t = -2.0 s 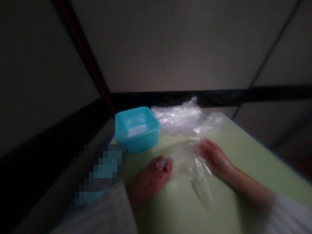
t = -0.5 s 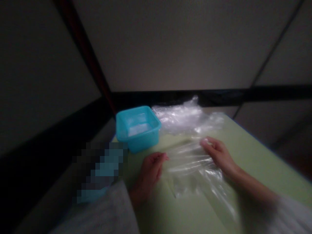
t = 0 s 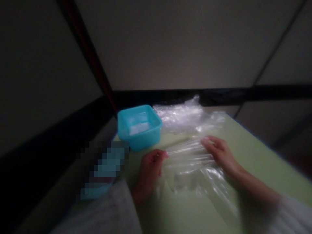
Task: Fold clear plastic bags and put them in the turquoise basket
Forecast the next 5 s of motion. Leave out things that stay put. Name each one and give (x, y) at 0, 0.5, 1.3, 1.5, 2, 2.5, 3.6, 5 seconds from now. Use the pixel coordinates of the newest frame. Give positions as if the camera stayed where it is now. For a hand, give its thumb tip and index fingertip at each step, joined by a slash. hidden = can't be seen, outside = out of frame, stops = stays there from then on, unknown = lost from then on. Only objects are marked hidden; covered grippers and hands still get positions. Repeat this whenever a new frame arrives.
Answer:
clear plastic bag: (194, 172) (195, 176) (194, 180) (194, 180) (193, 180) (194, 178) (192, 174) (229, 130)
left hand: (167, 152)/(167, 158) (169, 152)/(181, 165) (173, 156)/(175, 165) (168, 153)/(172, 160) (167, 152)/(171, 158) (172, 156)/(169, 165) (168, 153)/(168, 163) (164, 151)/(165, 157)
right hand: (201, 140)/(203, 147) (199, 145)/(200, 151) (195, 149)/(201, 159) (195, 149)/(202, 158) (198, 148)/(203, 156) (198, 146)/(205, 157) (201, 143)/(203, 154) (220, 169)/(219, 170)

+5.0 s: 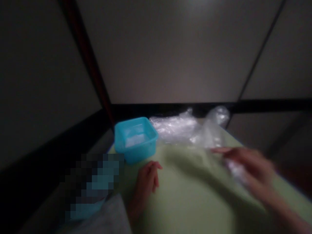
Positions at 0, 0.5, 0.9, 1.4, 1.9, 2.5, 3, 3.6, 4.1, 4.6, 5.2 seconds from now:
clear plastic bag: (215, 142) (185, 187) (185, 190) (187, 193) (183, 182) (187, 188) (192, 189) (193, 192) (194, 192) (197, 194) (202, 191)
left hand: (159, 164)/(160, 169) (163, 171)/(163, 166) (165, 176)/(165, 163) (169, 178)/(166, 172) (161, 169)/(155, 157) (155, 168)/(154, 158) (182, 223)/(192, 195) (186, 231)/(194, 198) (186, 229)/(189, 190) (182, 215)/(184, 183) (183, 221)/(183, 179)
right hand: (209, 179)/(209, 181) (182, 196)/(179, 199) (183, 209)/(174, 171) (185, 215)/(171, 175) (191, 185)/(188, 189) (213, 207)/(227, 211) (190, 176)/(189, 178) (189, 192)/(180, 165) (202, 180)/(194, 158) (208, 180)/(200, 159) (216, 171)/(210, 154)

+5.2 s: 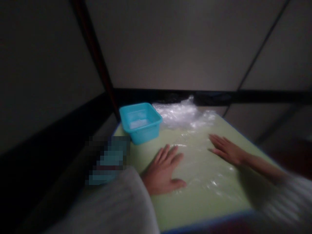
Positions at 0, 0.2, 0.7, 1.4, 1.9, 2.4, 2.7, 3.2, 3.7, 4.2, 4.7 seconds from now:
clear plastic bag: (199, 166) (192, 165) (190, 165) (190, 164) (191, 163) (191, 164) (192, 164) (191, 164) (192, 166) (191, 164) (191, 163)
left hand: (184, 186)/(184, 156) (182, 173)/(181, 152) (179, 174)/(178, 154) (164, 154)/(165, 148) (163, 155)/(165, 146) (163, 156)/(166, 146) (171, 163)/(173, 148) (177, 175)/(180, 153) (177, 175)/(178, 154) (171, 162)/(174, 150) (169, 162)/(174, 147)
right hand: (212, 151)/(208, 137) (197, 147)/(193, 132) (183, 146)/(181, 134) (188, 138)/(184, 137) (192, 136)/(188, 136) (198, 143)/(192, 136) (201, 150)/(191, 138) (190, 173)/(179, 147) (204, 157)/(198, 139) (201, 152)/(198, 138) (204, 141)/(200, 137)

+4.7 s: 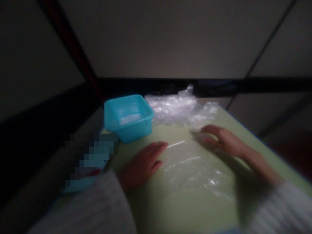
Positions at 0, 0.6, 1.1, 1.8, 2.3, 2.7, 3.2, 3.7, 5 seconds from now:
clear plastic bag: (186, 165) (183, 167) (184, 168) (182, 162) (181, 162) (182, 162) (182, 162) (179, 166) (181, 178)
left hand: (162, 164)/(168, 146) (161, 185)/(170, 158) (173, 195)/(182, 171) (185, 223)/(199, 191) (186, 232)/(200, 199) outside/(200, 201) (178, 199)/(183, 191) outside/(201, 208) (169, 171)/(175, 151)
right hand: (203, 140)/(199, 133) (205, 183)/(208, 184) (221, 196)/(219, 208) (196, 153)/(194, 151) (192, 160)/(191, 155) (195, 153)/(195, 152) (195, 143)/(193, 142) (189, 157)/(182, 143) (196, 143)/(187, 139)

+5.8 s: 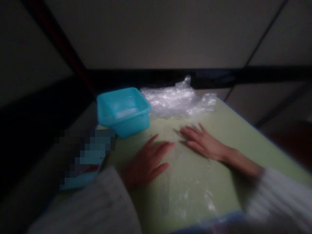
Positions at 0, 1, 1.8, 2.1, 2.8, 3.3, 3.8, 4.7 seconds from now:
clear plastic bag: (185, 169) (184, 168) (182, 164) (182, 163) (184, 165) (184, 165) (183, 163) (182, 154)
left hand: (167, 162)/(174, 146) (171, 171)/(176, 147) (190, 228)/(203, 188) (190, 230)/(204, 189) (168, 168)/(177, 150) (170, 170)/(181, 155) (162, 148)/(168, 153) (165, 170)/(173, 155)
right hand: (188, 144)/(180, 132) (186, 161)/(178, 137) (191, 137)/(185, 124) (183, 147)/(175, 132) (182, 147)/(174, 136) (183, 143)/(175, 134) (201, 219)/(204, 210) (204, 171)/(208, 173)

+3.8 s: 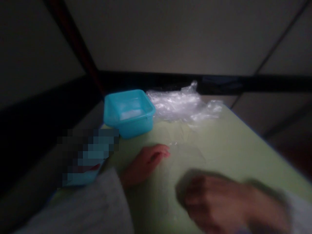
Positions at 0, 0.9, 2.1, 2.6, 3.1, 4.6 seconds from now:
clear plastic bag: (184, 170) (184, 161) (184, 166) (180, 168) (182, 156) (179, 141)
left hand: (164, 153)/(169, 158) (165, 175)/(174, 160) (166, 165)/(173, 161) (167, 171)/(174, 165) (166, 163)/(174, 164) (163, 142)/(157, 134)
right hand: (200, 233)/(204, 224) (207, 182)/(210, 185) (212, 206)/(214, 205) (200, 172)/(192, 170) (200, 160)/(198, 163) (196, 142)/(198, 133)

